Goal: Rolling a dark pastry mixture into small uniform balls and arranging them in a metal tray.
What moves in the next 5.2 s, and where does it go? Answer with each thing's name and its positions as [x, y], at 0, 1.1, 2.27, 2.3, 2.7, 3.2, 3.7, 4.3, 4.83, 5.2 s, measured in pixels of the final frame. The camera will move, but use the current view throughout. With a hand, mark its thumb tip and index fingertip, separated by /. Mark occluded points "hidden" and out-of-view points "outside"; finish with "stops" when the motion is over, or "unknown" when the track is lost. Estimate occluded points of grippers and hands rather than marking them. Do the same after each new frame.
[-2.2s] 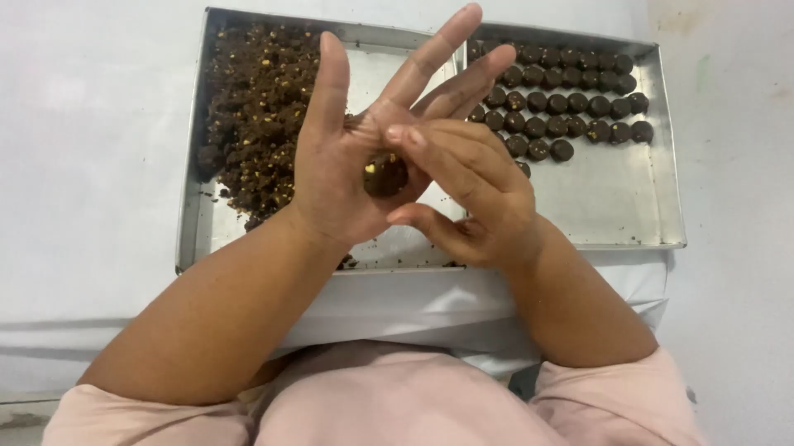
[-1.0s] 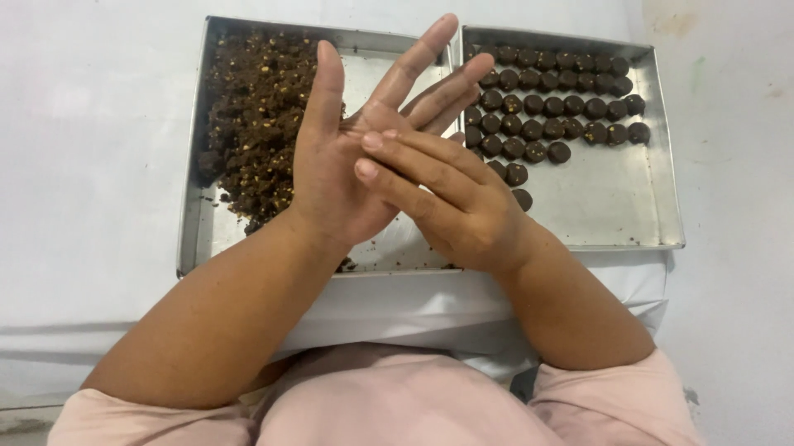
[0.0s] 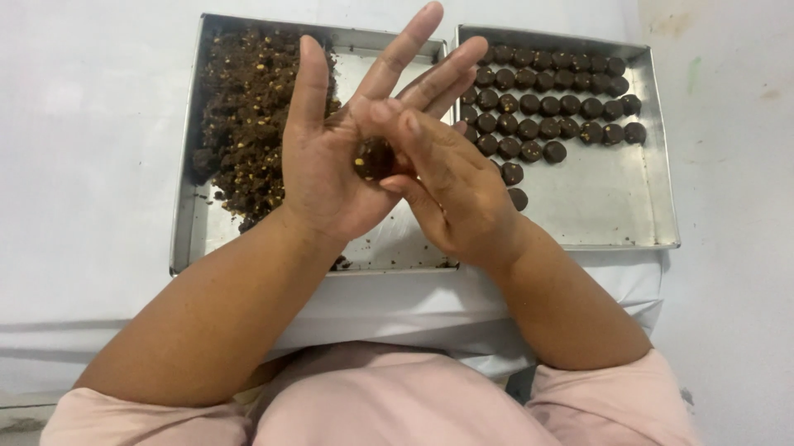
dark pastry ball with nut flecks: [375, 159] [371, 160] hidden hidden [387, 166] [577, 156] [532, 172] stops
left hand: [303, 45]/[436, 15] [294, 46]/[429, 7] [302, 63]/[422, 29] [301, 62]/[421, 29] [306, 66]/[425, 28] [288, 53]/[396, 15] [284, 54]/[395, 14] [271, 45]/[368, 1] [257, 37]/outside [253, 40]/outside
right hand: [386, 175]/[410, 127] [409, 184]/[412, 125] [384, 188]/[354, 153] [385, 189]/[353, 151] [382, 186]/[362, 155] [569, 169]/[573, 137] [528, 184]/[538, 169] [417, 216]/[366, 184] [367, 198]/[373, 207] [376, 196]/[384, 207]

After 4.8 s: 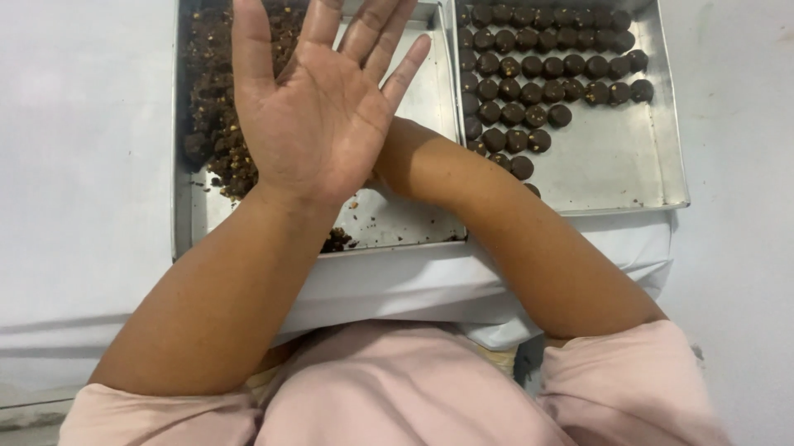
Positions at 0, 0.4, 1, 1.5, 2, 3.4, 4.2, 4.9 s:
dark pastry ball: hidden hidden [381, 175] [386, 167] hidden hidden [405, 135] [404, 128]
left hand: [245, 7]/outside [241, 10]/outside [242, 13]/outside [246, 11]/outside [254, 15]/outside [260, 18]/outside stops
right hand: [371, 179]/[378, 188] [380, 176]/[388, 188] [386, 160]/[395, 176] [379, 187]/[377, 179] [384, 164]/[388, 174] [398, 170]/[402, 184] [399, 133]/[395, 130] [386, 151]/[388, 162]

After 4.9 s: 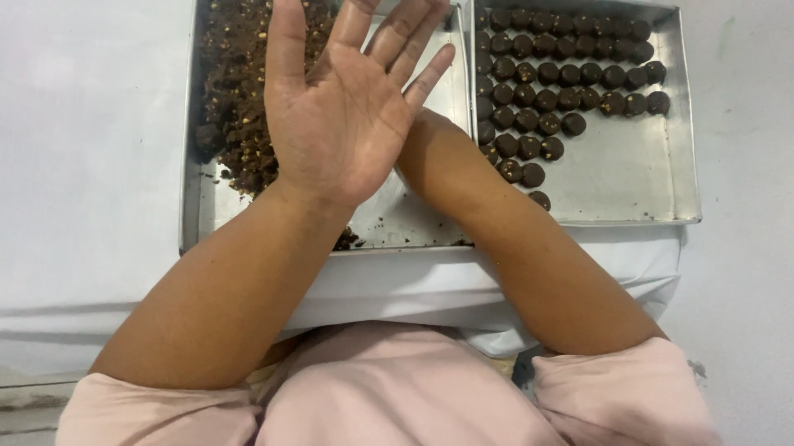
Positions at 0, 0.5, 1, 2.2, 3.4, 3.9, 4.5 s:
dark pastry ball: [418, 126] [417, 120] [426, 93] [379, 126] hidden hidden [389, 108]
left hand: [286, 8]/outside [276, 8]/outside [286, 7]/outside [350, 8]/outside [336, 3]/outside [315, 5]/outside [336, 10]/outside
right hand: [397, 148]/[399, 160] [407, 131]/[394, 114] [411, 104]/[405, 80] [412, 123]/[393, 119] [411, 134]/[382, 122] [408, 131]/[385, 123] [410, 112]/[396, 90]

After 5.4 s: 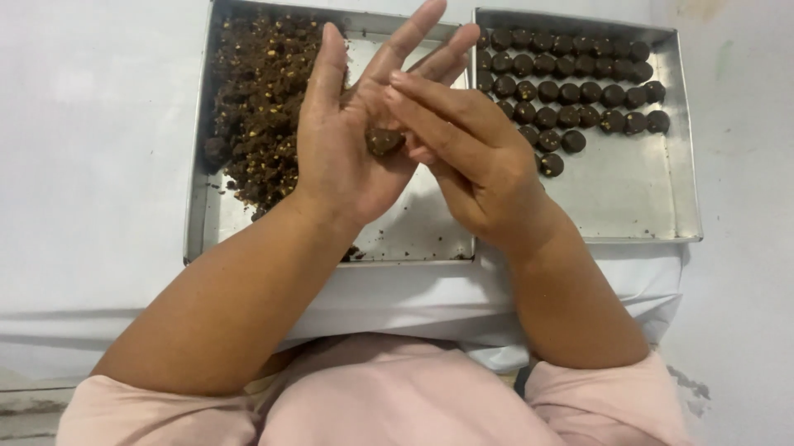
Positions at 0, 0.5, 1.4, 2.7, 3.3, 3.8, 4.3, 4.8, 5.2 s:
left hand: [325, 27]/[440, 9] [313, 25]/outside [278, 13]/outside [324, 24]/outside [292, 12]/outside [302, 18]/outside [348, 30]/[464, 16] [333, 22]/[442, 3] [342, 30]/[454, 13]
right hand: [418, 140]/[396, 98] [398, 170]/[370, 152] [380, 224]/[351, 160] [365, 243]/[333, 181] [382, 182]/[370, 117] [378, 170]/[354, 136] [401, 163]/[379, 148] [395, 154]/[388, 127] [408, 147]/[382, 143]

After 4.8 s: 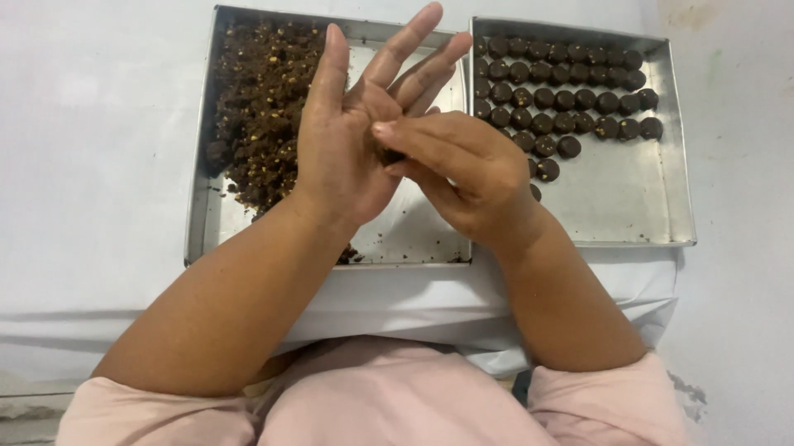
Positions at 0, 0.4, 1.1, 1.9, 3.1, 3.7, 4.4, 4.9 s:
dark pastry ball: [390, 152] [384, 154] [374, 157] hidden hidden [352, 151] [356, 148] [367, 151]
left hand: [331, 32]/[437, 13] [340, 39]/[448, 23] [328, 36]/[437, 15] [317, 30]/[440, 11] [294, 28]/outside [292, 28]/outside [290, 22]/outside [295, 27]/outside
right hand: [392, 159]/[384, 132] [405, 151]/[379, 147] [397, 156]/[378, 138] [372, 193]/[351, 124] [372, 192]/[345, 129] [373, 189]/[349, 124] [410, 180]/[378, 108] [432, 178]/[400, 99]

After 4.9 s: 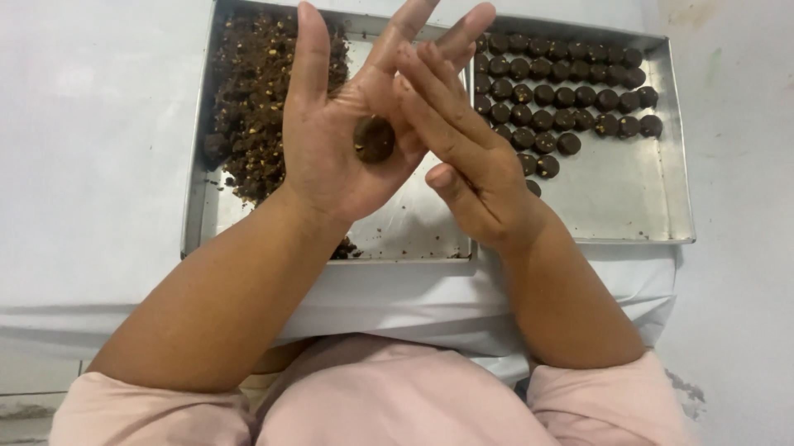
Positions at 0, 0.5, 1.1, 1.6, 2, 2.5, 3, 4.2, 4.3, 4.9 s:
dark pastry ball: [373, 139] [382, 150] [379, 153] [555, 135] [624, 128] [588, 148] [578, 142] stops
left hand: [300, 18]/outside [306, 21]/outside [288, 27]/outside [308, 31]/outside [275, 24]/outside [250, 16]/outside [228, 1]/outside [234, 2]/outside [234, 3]/outside [247, 8]/outside
right hand: [436, 172]/[405, 92] [383, 178]/[390, 123] [377, 167]/[375, 134] [381, 200]/[362, 178] [628, 136]/[630, 108] [601, 136]/[597, 118] [350, 200]/[349, 147] [377, 161]/[376, 162] [370, 172]/[371, 178] [386, 176]/[372, 140]

